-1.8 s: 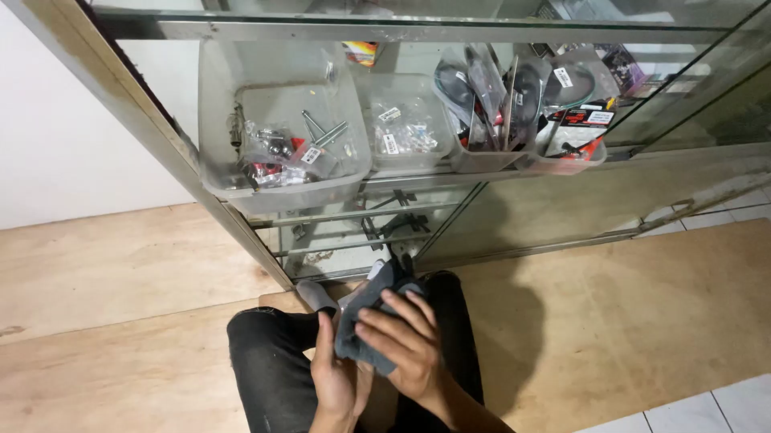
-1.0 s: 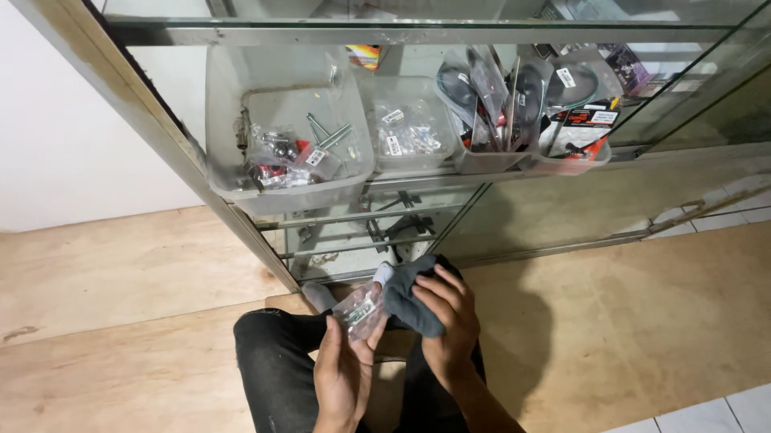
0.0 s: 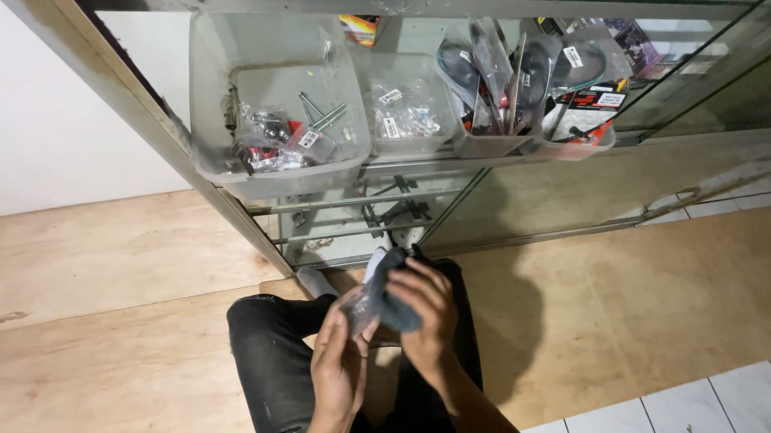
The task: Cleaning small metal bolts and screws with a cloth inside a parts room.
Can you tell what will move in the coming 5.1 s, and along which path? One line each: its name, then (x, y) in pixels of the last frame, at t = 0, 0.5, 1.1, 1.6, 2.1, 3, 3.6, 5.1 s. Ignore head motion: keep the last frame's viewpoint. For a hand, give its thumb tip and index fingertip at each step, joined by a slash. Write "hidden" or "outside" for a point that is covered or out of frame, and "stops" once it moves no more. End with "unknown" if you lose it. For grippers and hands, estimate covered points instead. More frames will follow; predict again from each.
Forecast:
dark grey cloth: (393, 292) (386, 338) (394, 306) (400, 298) (375, 319) (392, 291) (391, 290) (383, 312)
clear bag of silver bolts: (358, 310) (346, 304) (346, 298) (349, 305) (345, 293) (342, 304) (348, 312) (344, 298)
left hand: (337, 313)/(358, 291) (346, 310)/(337, 286) (331, 307)/(347, 277) (324, 308)/(346, 276) (327, 307)/(342, 275) (313, 309)/(337, 276) (327, 310)/(349, 289) (336, 306)/(355, 287)
right hand: (389, 295)/(390, 283) (391, 333)/(386, 322) (391, 309)/(400, 294) (388, 303)/(403, 289) (376, 334)/(379, 321) (397, 296)/(398, 283) (392, 295)/(392, 283) (380, 340)/(380, 325)

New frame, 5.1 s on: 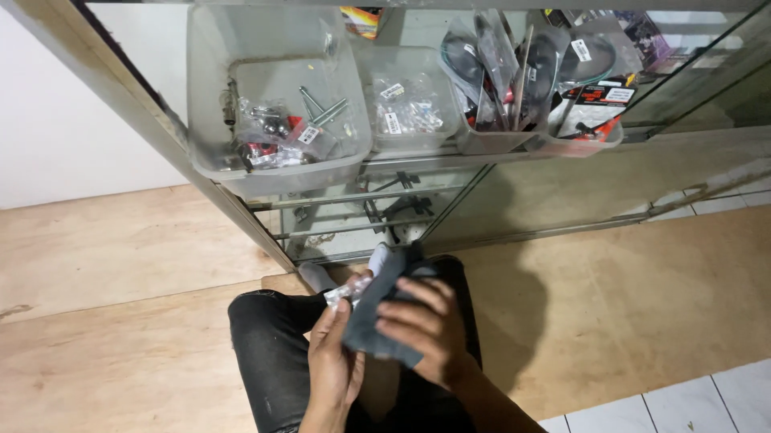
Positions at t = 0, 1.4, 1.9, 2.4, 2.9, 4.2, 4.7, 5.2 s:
dark grey cloth: (384, 310) (391, 303) (365, 333) (385, 309) (377, 300) (369, 302) stops
clear bag of silver bolts: (347, 295) (344, 302) (340, 299) (326, 301) (346, 291) hidden (297, 81) (297, 81)
clear bag of small red and silver screws: (267, 121) (267, 121) (267, 121) (267, 121) (267, 121) (267, 121) (262, 112) (268, 81)
left hand: (339, 303)/(358, 284) (324, 306)/(345, 277) (317, 308)/(337, 272) (324, 305)/(328, 287) (346, 296)/(344, 280) (245, 93)/(246, 100) (280, 93)/(249, 87) (279, 92)/(264, 73)
right hand: (381, 339)/(381, 324) (393, 307)/(396, 292) (363, 349)/(359, 333) (394, 318)/(383, 301) (387, 306)/(375, 288) (378, 301)/(365, 289) stops

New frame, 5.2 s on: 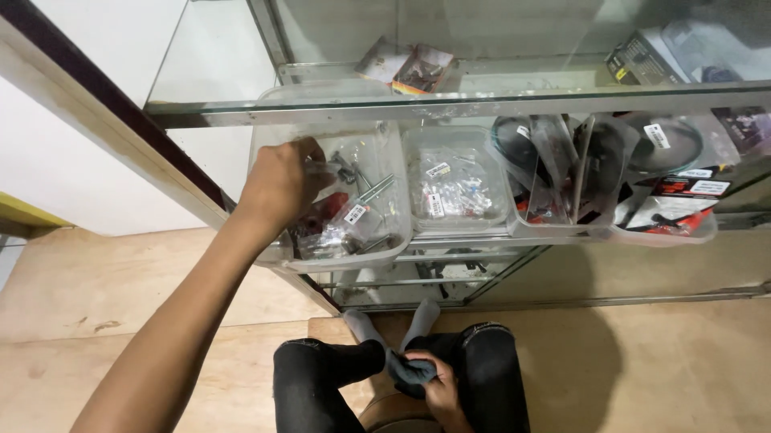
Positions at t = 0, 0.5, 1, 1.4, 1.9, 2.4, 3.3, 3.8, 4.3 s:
dark grey cloth: (411, 372) (433, 366) (425, 391) (421, 384) (450, 365) (454, 375) (423, 391) (413, 397) (411, 403)
clear bag of small red and silver screws: (318, 174) (369, 330) (403, 352) (407, 365) (412, 379) (402, 382) hidden hidden hidden
left hand: (329, 180)/(317, 164) (366, 331)/(355, 326) (391, 357)/(406, 332) (400, 363)/(417, 340) (397, 369)/(416, 351) (382, 372)/(407, 354) (386, 367)/(420, 353) (376, 373)/(401, 373) (380, 378)/(400, 381)
right hand: (412, 370)/(407, 357) (443, 376)/(440, 353) (436, 424)/(433, 401) (421, 407)/(416, 389) (455, 390)/(452, 359) (467, 381)/(461, 367) (410, 417)/(410, 402) (400, 424)/(400, 412) outside/(400, 419)

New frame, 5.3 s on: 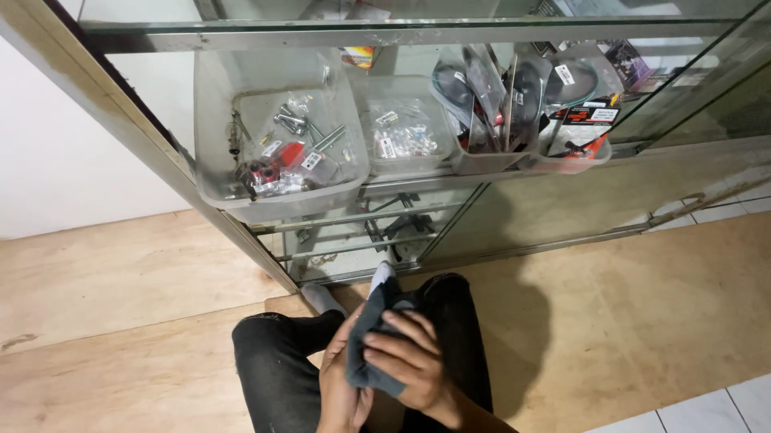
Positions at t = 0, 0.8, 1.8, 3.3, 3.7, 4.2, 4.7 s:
dark grey cloth: (378, 338) (400, 320) (386, 337) (392, 327) (373, 344) (371, 347) (373, 337)
right hand: (376, 363)/(376, 348) (389, 339)/(389, 328) (381, 363)/(376, 351) (384, 348)/(377, 337) (367, 369)/(360, 356) (372, 361)/(370, 350) (373, 358)/(377, 338)

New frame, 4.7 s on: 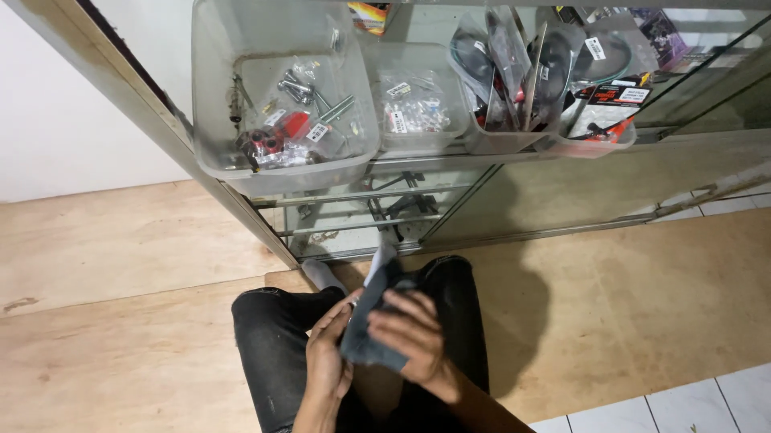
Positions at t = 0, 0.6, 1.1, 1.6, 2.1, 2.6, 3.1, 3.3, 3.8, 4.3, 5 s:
dark grey cloth: (375, 319) (379, 320) (396, 321) (398, 325) (417, 292) (407, 291) (390, 312) (386, 319) (396, 343) (389, 323) (408, 295)
clear bag of small red and silver screws: hidden hidden (362, 327) (362, 328) (371, 319) (366, 313) (362, 308) (359, 319) (364, 314) (359, 316) (364, 327)
left hand: (343, 310)/(362, 292) (347, 312)/(366, 296) (348, 318)/(371, 301) (349, 318)/(372, 301) (347, 311)/(372, 294) (346, 305)/(369, 291) (344, 309)/(365, 291) (346, 313)/(367, 295) (373, 322)/(360, 295) (350, 328)/(366, 302) (338, 316)/(362, 299)
right hand: (373, 340)/(378, 320) (375, 343)/(367, 332) (396, 332)/(392, 316) (393, 346)/(387, 330) (401, 307)/(406, 293) (404, 302)/(410, 288) (387, 324)/(398, 310) (380, 338)/(375, 327) (392, 347)/(391, 335) (375, 341)/(377, 327) (398, 306)/(402, 295)

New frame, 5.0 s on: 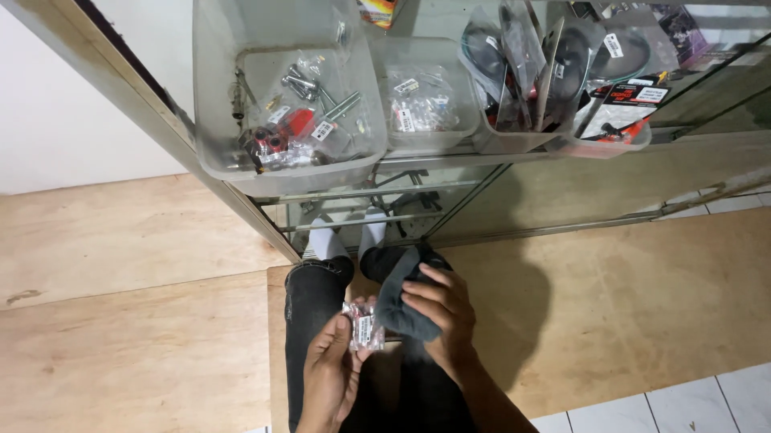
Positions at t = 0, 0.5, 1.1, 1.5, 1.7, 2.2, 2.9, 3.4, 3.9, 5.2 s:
dark grey cloth: (408, 296) (390, 314) (387, 326) (413, 292) (391, 321) (398, 341) (382, 310) (374, 306) (374, 303) (365, 306)
clear bag of small red and silver screws: (364, 327) (366, 352) (372, 343) (376, 338) (349, 319) (341, 320) (331, 281) (419, 64) hidden hidden
left hand: (339, 316)/(362, 299) (340, 321)/(371, 320) (344, 329)/(372, 333) (367, 334)/(377, 317) (343, 322)/(350, 303) (333, 320)/(340, 304) (320, 283)/(327, 270) (408, 53)/(412, 43) (407, 67)/(395, 58) (268, 85)/(252, 70)
right hand: (398, 307)/(403, 296) (393, 325)/(388, 312) (383, 346)/(377, 328) (404, 297)/(405, 290) (390, 334)/(401, 319) (425, 395)/(398, 349) (392, 309)/(383, 298) (388, 306)/(378, 290) (383, 302)/(377, 288) (378, 307)/(368, 289)

